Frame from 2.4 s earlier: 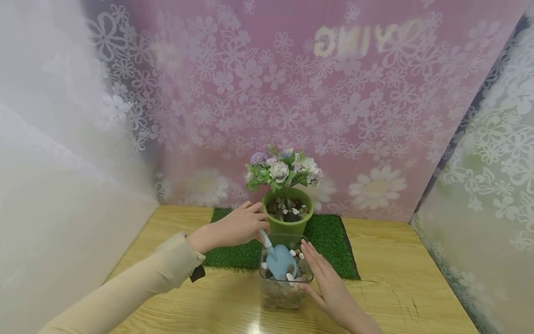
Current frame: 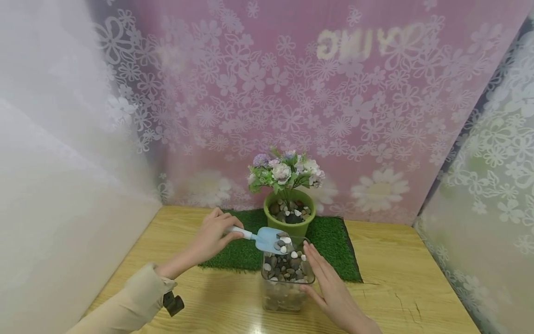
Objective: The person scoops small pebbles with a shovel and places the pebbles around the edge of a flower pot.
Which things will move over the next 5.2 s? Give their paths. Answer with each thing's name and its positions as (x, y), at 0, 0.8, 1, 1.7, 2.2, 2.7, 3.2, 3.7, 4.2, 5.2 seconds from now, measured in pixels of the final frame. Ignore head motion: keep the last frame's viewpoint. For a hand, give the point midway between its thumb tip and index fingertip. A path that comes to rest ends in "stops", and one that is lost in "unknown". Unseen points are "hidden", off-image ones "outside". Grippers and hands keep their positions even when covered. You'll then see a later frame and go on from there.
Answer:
small light blue shovel: (262, 238) (259, 204) (258, 202) (259, 198) (259, 193) (255, 205) (258, 218) (270, 242) (278, 260) (278, 252)
left hand: (250, 233) (249, 203) (251, 200) (252, 190) (249, 190) (241, 201) (241, 212) (256, 230) (273, 244) (271, 234)

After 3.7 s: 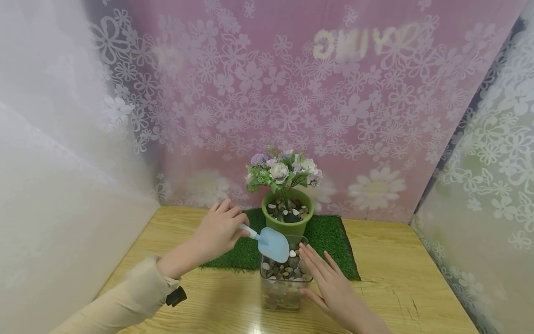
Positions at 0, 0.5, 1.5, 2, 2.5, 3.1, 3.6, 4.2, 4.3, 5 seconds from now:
small light blue shovel: (268, 241) (276, 259) (277, 251) (276, 239) (271, 242) (273, 246) (274, 249) (276, 249) (275, 250) (282, 252)
left hand: (254, 229) (272, 243) (269, 233) (272, 219) (281, 218) (291, 238) (273, 227) (277, 228) (276, 231) (273, 239)

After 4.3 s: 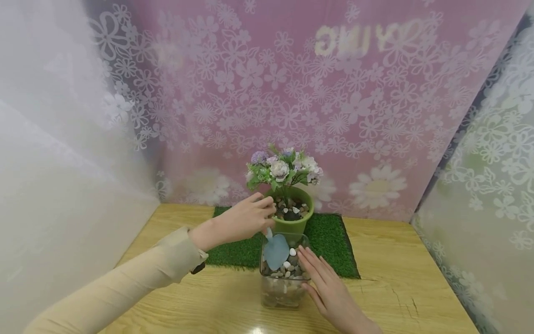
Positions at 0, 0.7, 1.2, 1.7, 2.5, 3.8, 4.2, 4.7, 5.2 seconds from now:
small light blue shovel: (275, 249) (282, 251) (283, 254) (282, 251) (279, 254) (251, 209) (256, 201) (258, 193) (266, 194)
left hand: (276, 229) (273, 238) (274, 243) (267, 237) (262, 242) (233, 209) (242, 198) (253, 184) (258, 184)

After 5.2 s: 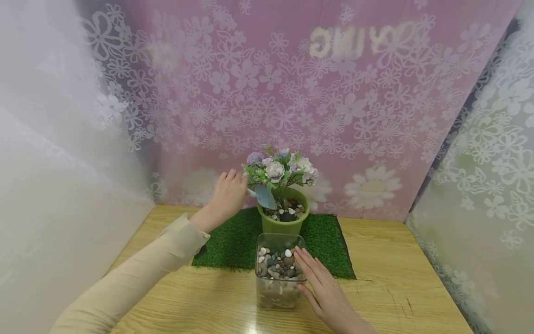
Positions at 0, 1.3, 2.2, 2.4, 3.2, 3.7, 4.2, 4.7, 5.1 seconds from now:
small light blue shovel: (262, 195) (266, 253) (279, 255) (278, 255) (268, 245) (260, 231) (270, 214) (280, 202) (290, 201)
left hand: (254, 185) (260, 239) (268, 244) (265, 245) (251, 240) (243, 229) (258, 212) (271, 199) (283, 196)

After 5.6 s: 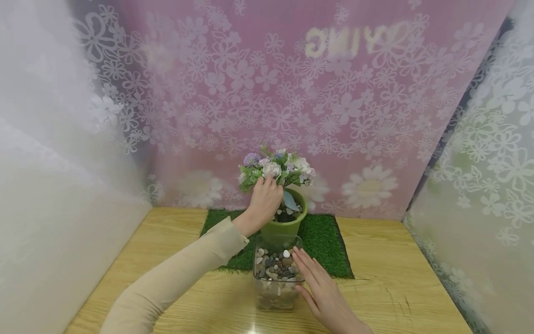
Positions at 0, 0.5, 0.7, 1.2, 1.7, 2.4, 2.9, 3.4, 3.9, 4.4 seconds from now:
small light blue shovel: (288, 199) (289, 201) (292, 199) (277, 202) (256, 216) (267, 247) (275, 256) (279, 258) (274, 255) (254, 232)
left hand: (282, 193) (284, 192) (284, 191) (266, 198) (238, 209) (260, 233) (266, 242) (267, 244) (259, 243) (236, 226)

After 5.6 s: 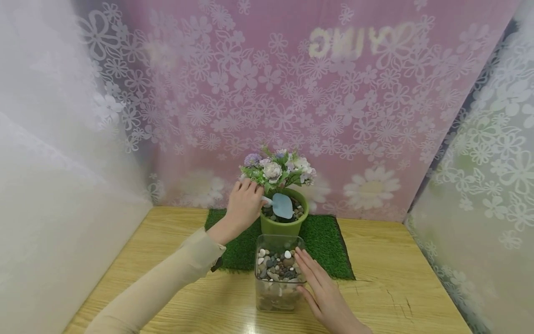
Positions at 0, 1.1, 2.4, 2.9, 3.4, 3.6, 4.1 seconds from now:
small light blue shovel: (279, 205) (269, 217) (277, 253) (279, 256) (272, 250) (266, 247) (254, 233)
left hand: (269, 198) (253, 211) (266, 246) (267, 246) (254, 242) (248, 239) (236, 229)

